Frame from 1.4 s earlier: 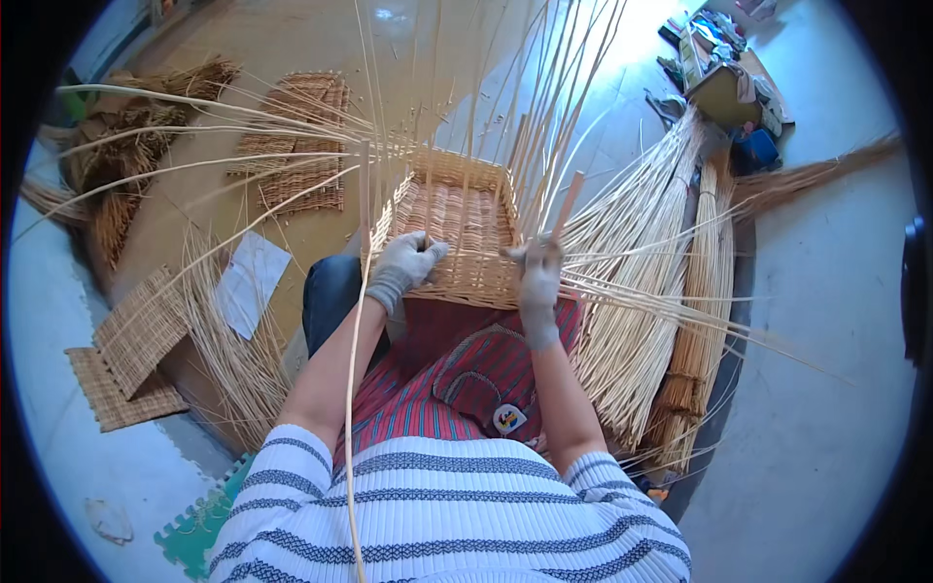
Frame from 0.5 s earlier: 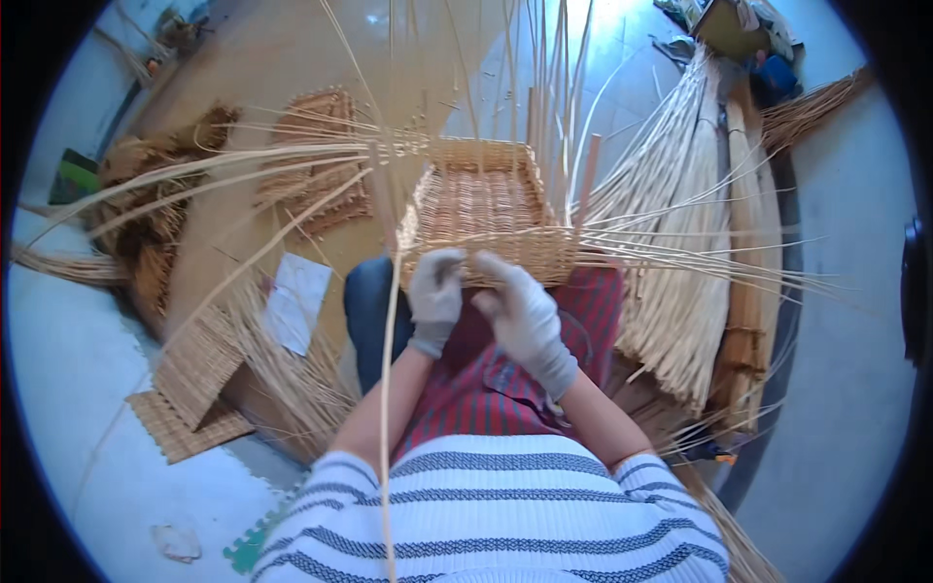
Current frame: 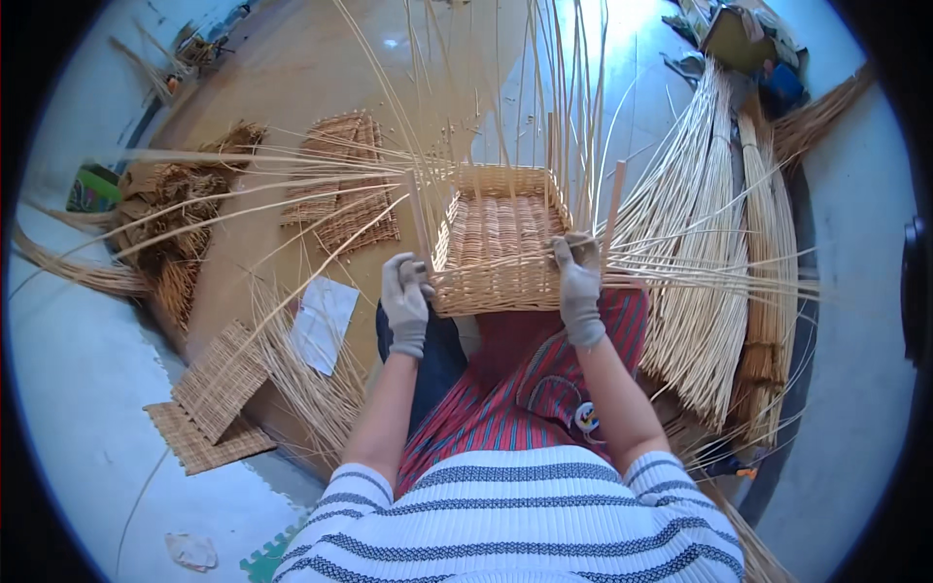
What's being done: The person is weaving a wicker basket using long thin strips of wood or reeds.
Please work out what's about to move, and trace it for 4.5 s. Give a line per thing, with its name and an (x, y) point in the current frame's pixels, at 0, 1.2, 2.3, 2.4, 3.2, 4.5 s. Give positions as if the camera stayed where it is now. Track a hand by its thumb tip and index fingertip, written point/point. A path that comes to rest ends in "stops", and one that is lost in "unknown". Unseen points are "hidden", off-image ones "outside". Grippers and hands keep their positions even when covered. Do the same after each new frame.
left hand: (409, 262)/(411, 258) (509, 247)/(499, 231) (596, 271)/(594, 228) (601, 274)/(597, 226) (635, 210)/(610, 176) (521, 274)/(521, 271)
right hand: (560, 240)/(568, 235) (604, 254)/(605, 250) (692, 223)/(690, 208) (688, 229)/(686, 213) (592, 228)/(605, 228) (593, 282)/(588, 259)

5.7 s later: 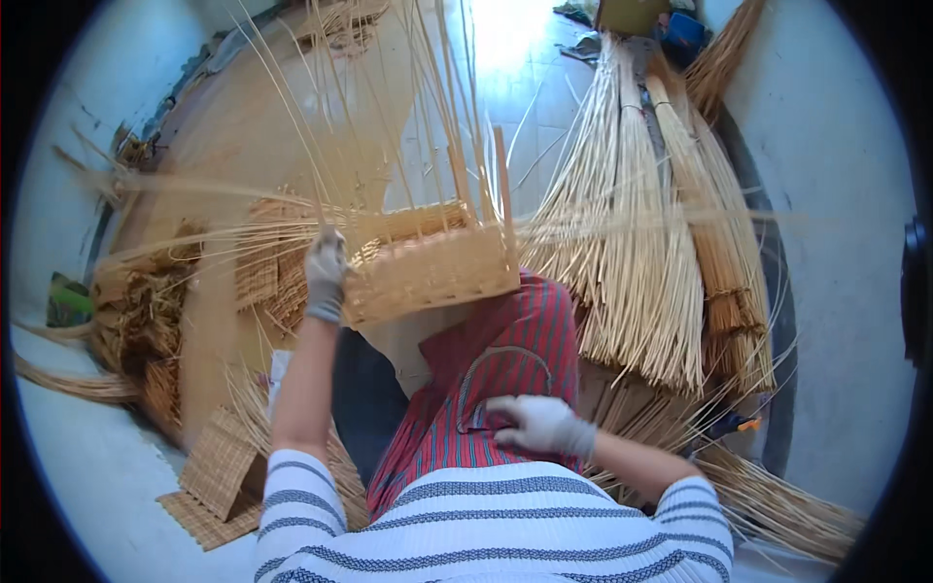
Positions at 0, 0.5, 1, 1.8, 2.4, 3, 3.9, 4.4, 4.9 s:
unfinished rectangular wicker basket: (426, 262) (458, 308) (443, 297) (429, 282) (390, 320) (382, 316) (406, 299) (401, 301) (415, 301)
small blue and white tape measure: (484, 417) (524, 438) (524, 438) (524, 438) (524, 438) (471, 347) (500, 176) (497, 182) (555, 327)
left hand: (330, 233)/(342, 244) (447, 262)/(460, 272) (536, 374)/(537, 384) (441, 298)/(456, 298) (319, 316)/(310, 315) (474, 343)/(477, 329) (274, 252)/(276, 243) (276, 252)/(276, 243) (420, 296)/(398, 271)
right hand: (500, 432)/(495, 404) (608, 208)/(626, 189) (619, 154)/(615, 161) (575, 153)/(574, 159) (477, 307)/(479, 277) (462, 359)/(454, 317) (493, 174)/(497, 168) (494, 181)/(466, 174) (531, 290)/(523, 294)

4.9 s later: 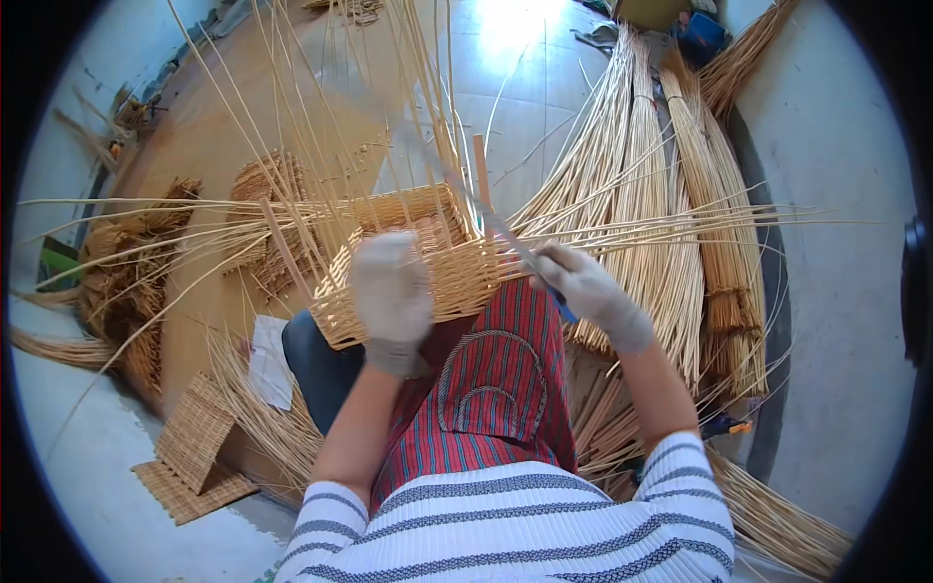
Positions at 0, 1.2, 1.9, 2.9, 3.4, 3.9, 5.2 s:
unfinished rectangular wicker basket: (411, 262) (184, 253) (401, 239) (393, 244) (389, 230) (382, 222) (347, 237)
small blue and white tape measure: (563, 303) (612, 63) (564, 185) (537, 187) (526, 198) (512, 215) (324, 158)
right hand: (539, 262)/(529, 265) (605, 32)/(591, 33) (578, 154)/(566, 163) (547, 158)/(534, 169) (522, 159)/(502, 169) (525, 188)/(512, 190) (332, 165)/(351, 164)

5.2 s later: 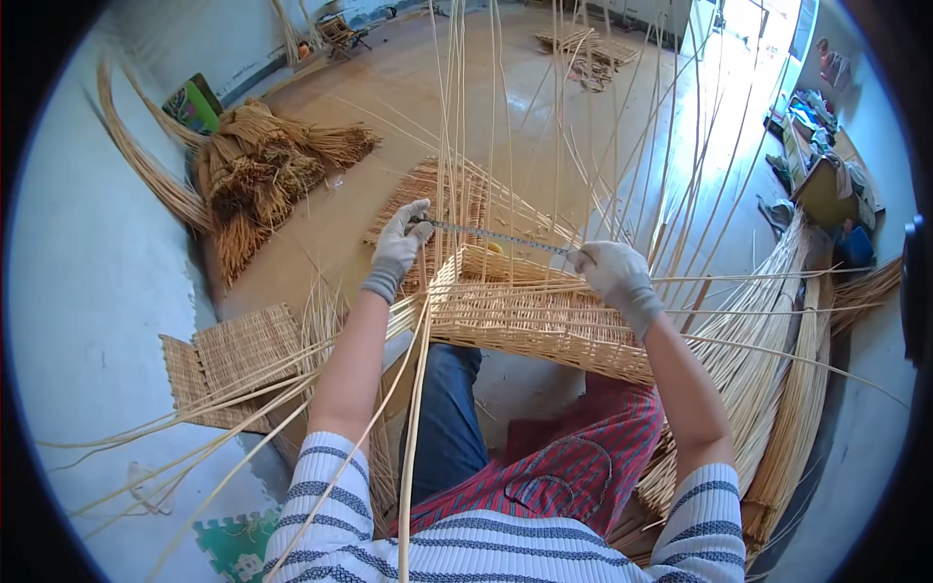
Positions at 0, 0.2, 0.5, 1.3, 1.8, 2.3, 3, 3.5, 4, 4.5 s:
unfinished rectangular wicker basket: (532, 313) (539, 313) (546, 317) (545, 319) (534, 319) (538, 319) (550, 321) (544, 318) (535, 317) (535, 315)
small blue and white tape measure: (583, 259) (638, 251) (723, 279) (714, 282) (706, 290) (703, 288) (716, 285) (714, 284) (578, 485) (594, 512)
left hand: (428, 226)/(425, 201) (404, 230)/(415, 208) (400, 210)/(410, 202) (398, 212)/(406, 207) (404, 211)/(410, 205) (404, 211)/(411, 203) (393, 210)/(396, 201) (395, 211)/(400, 202) (419, 360)/(420, 355) (469, 277)/(451, 253)
right hand: (572, 258)/(582, 263) (626, 244)/(626, 243) (715, 269)/(714, 267) (702, 278)/(702, 269) (708, 286)/(717, 277) (706, 288)/(711, 279) (714, 282)/(706, 272) (714, 282)/(706, 272) (575, 493)/(577, 469) (542, 296)/(538, 295)

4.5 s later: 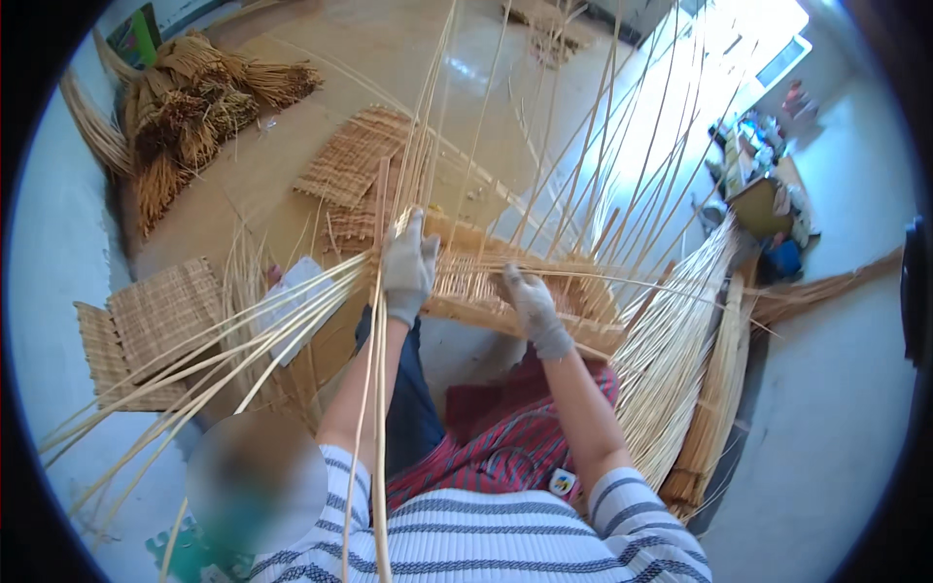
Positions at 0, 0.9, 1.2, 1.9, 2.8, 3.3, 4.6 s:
left hand: (435, 238)/(418, 211) (423, 269)/(417, 276) (435, 292)/(430, 271) (422, 282)/(413, 274) (479, 292)/(468, 292) (532, 303)/(519, 318) (580, 325)/(567, 323)
right hand: (511, 266)/(505, 264) (497, 339)/(490, 324) (498, 331)/(499, 319) (535, 298)/(535, 290) (582, 326)/(577, 318) (599, 273)/(617, 245) (600, 319)/(599, 324)

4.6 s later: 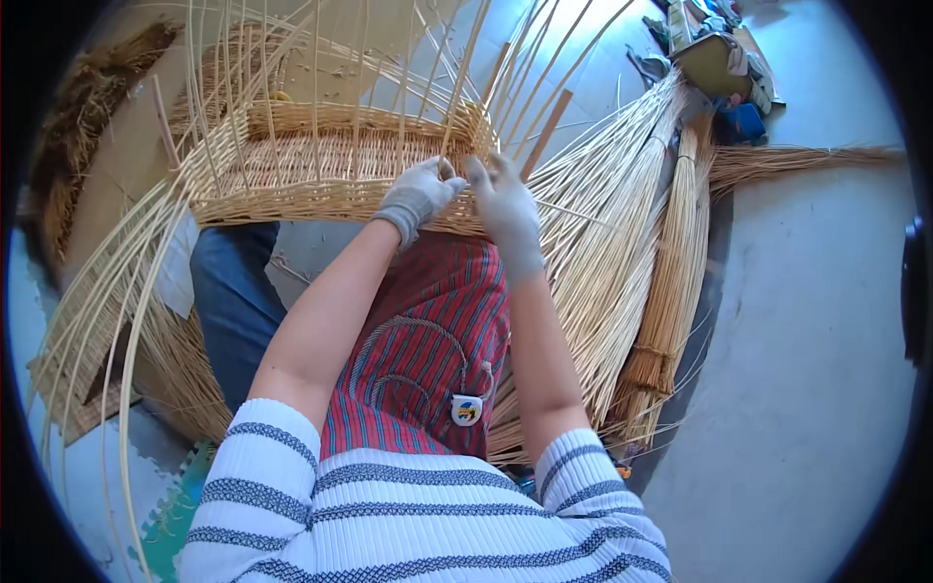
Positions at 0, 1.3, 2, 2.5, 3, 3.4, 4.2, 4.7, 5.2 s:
unfinished rectangular wicker basket: (343, 168) (343, 165) (342, 169) (338, 164) (268, 182) (261, 172) (274, 155) (308, 154) (333, 156)
left hand: (465, 183)/(450, 183) (399, 188)/(431, 156) (335, 196)/(353, 159) (310, 223)/(302, 183) (184, 280)/(185, 264) (182, 227)/(171, 168) (150, 253)/(168, 229) (245, 188)/(220, 174) (244, 173)/(219, 175)
right hand: (490, 171)/(496, 180) (440, 195)/(441, 154) (365, 206)/(364, 153) (380, 207)/(375, 161) (181, 385)/(146, 351) (161, 394)/(161, 375) (338, 133)/(324, 134) (341, 155)/(337, 144) (224, 67)/(215, 28)

